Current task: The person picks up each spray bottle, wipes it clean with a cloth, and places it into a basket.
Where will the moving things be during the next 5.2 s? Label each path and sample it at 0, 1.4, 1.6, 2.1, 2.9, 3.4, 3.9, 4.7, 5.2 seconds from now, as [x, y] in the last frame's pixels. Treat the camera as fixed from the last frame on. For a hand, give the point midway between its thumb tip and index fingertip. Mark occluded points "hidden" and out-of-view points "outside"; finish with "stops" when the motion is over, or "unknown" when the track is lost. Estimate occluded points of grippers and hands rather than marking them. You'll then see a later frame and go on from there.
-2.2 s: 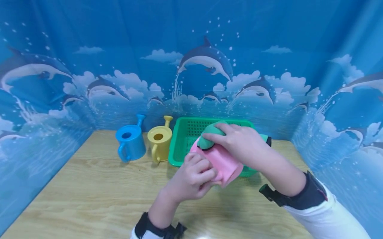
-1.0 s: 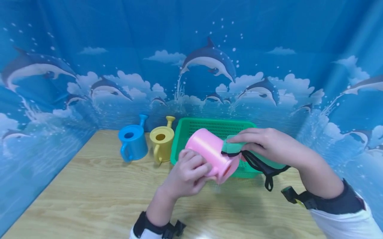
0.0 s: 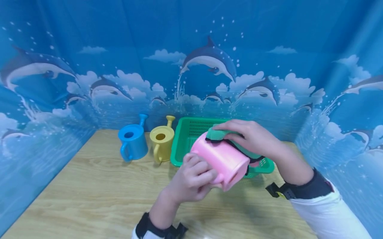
pink watering can: [221, 160] [216, 156] [218, 156] [220, 161] [210, 153] [221, 160] [221, 160] [207, 152] [205, 150]
green cloth with black trim: [235, 143] [247, 148] [244, 145] [233, 139] [253, 152] [243, 146] [241, 146] [257, 157] [265, 163]
left hand: [218, 181] [215, 180] [216, 181] [218, 185] [210, 177] [219, 185] [218, 184] [207, 171] [204, 168]
right hand: [219, 134] [225, 134] [221, 131] [215, 127] [229, 138] [222, 132] [221, 132] [234, 141] [248, 141]

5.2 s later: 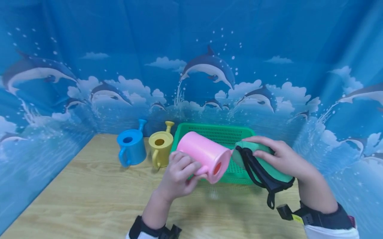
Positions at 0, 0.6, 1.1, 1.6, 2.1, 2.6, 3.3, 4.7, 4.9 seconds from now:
pink watering can: [204, 155] [202, 154] [199, 150] [200, 147] [201, 148] [206, 152] [212, 153] [199, 147] [200, 148]
green cloth with black trim: [263, 168] [267, 171] [269, 183] [269, 187] [269, 188] [273, 189] stops
left hand: [203, 173] [200, 169] [192, 159] [188, 153] [185, 148] [187, 146] [190, 144] [193, 144] [194, 146]
right hand: [247, 147] [259, 149] [263, 161] [262, 164] [262, 166] [267, 166] [265, 167] [262, 168] [261, 168]

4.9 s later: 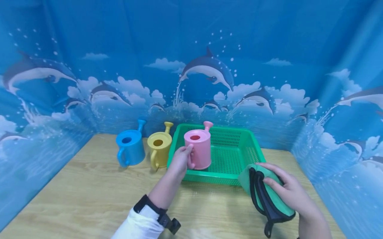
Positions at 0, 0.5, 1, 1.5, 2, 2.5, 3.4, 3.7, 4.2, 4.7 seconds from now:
left hand: [192, 147] [189, 151] [188, 151] [192, 155] [193, 156] [191, 160] [193, 160] [193, 163] stops

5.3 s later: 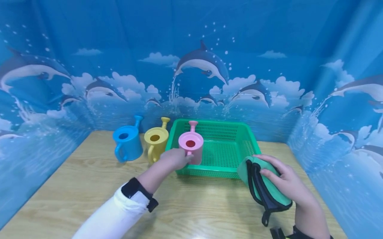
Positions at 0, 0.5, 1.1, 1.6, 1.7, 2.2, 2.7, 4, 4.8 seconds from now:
blue watering can: [128, 143] [128, 143] [128, 143] [128, 143] [128, 143] [128, 143] [128, 142] [123, 147] [116, 134]
left hand: [188, 161] [168, 138] [133, 137] [120, 141] [120, 142] [117, 146] [116, 149] [108, 145] [104, 139]

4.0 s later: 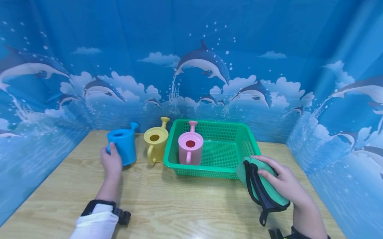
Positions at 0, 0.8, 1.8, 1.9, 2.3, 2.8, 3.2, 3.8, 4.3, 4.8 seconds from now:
blue watering can: [123, 147] [116, 134] [142, 129] [147, 130] [165, 139] [184, 151] [200, 155] [207, 161] [215, 165] [217, 167]
green cloth with black trim: [263, 185] [262, 185] [262, 185] [262, 185] [261, 185] [261, 184] [261, 182] [265, 178] [263, 176] [244, 171]
left hand: [107, 145] [103, 139] [120, 134] [123, 136] [138, 143] [158, 150] [174, 152] [183, 155] [191, 160] [196, 161]
right hand: [253, 162] [252, 162] [252, 162] [253, 162] [252, 162] [252, 162] [254, 160] [260, 155] [261, 156] [244, 168]

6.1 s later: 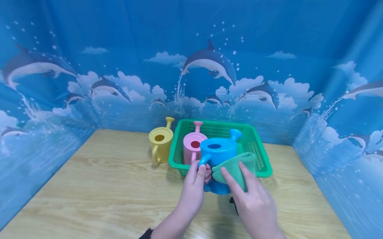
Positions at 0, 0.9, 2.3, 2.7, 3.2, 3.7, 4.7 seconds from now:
blue watering can: [218, 161] [214, 155] [209, 152] [206, 152] [210, 155] [203, 148] [211, 158]
green cloth with black trim: [236, 173] [232, 175] [229, 175] [227, 171] [228, 159] [224, 170] [232, 155]
left hand: [207, 164] [201, 161] [193, 157] [195, 159] [199, 160] [188, 156] [192, 160]
right hand: [226, 176] [226, 175] [222, 175] [217, 167] [217, 158] [218, 172] [223, 154]

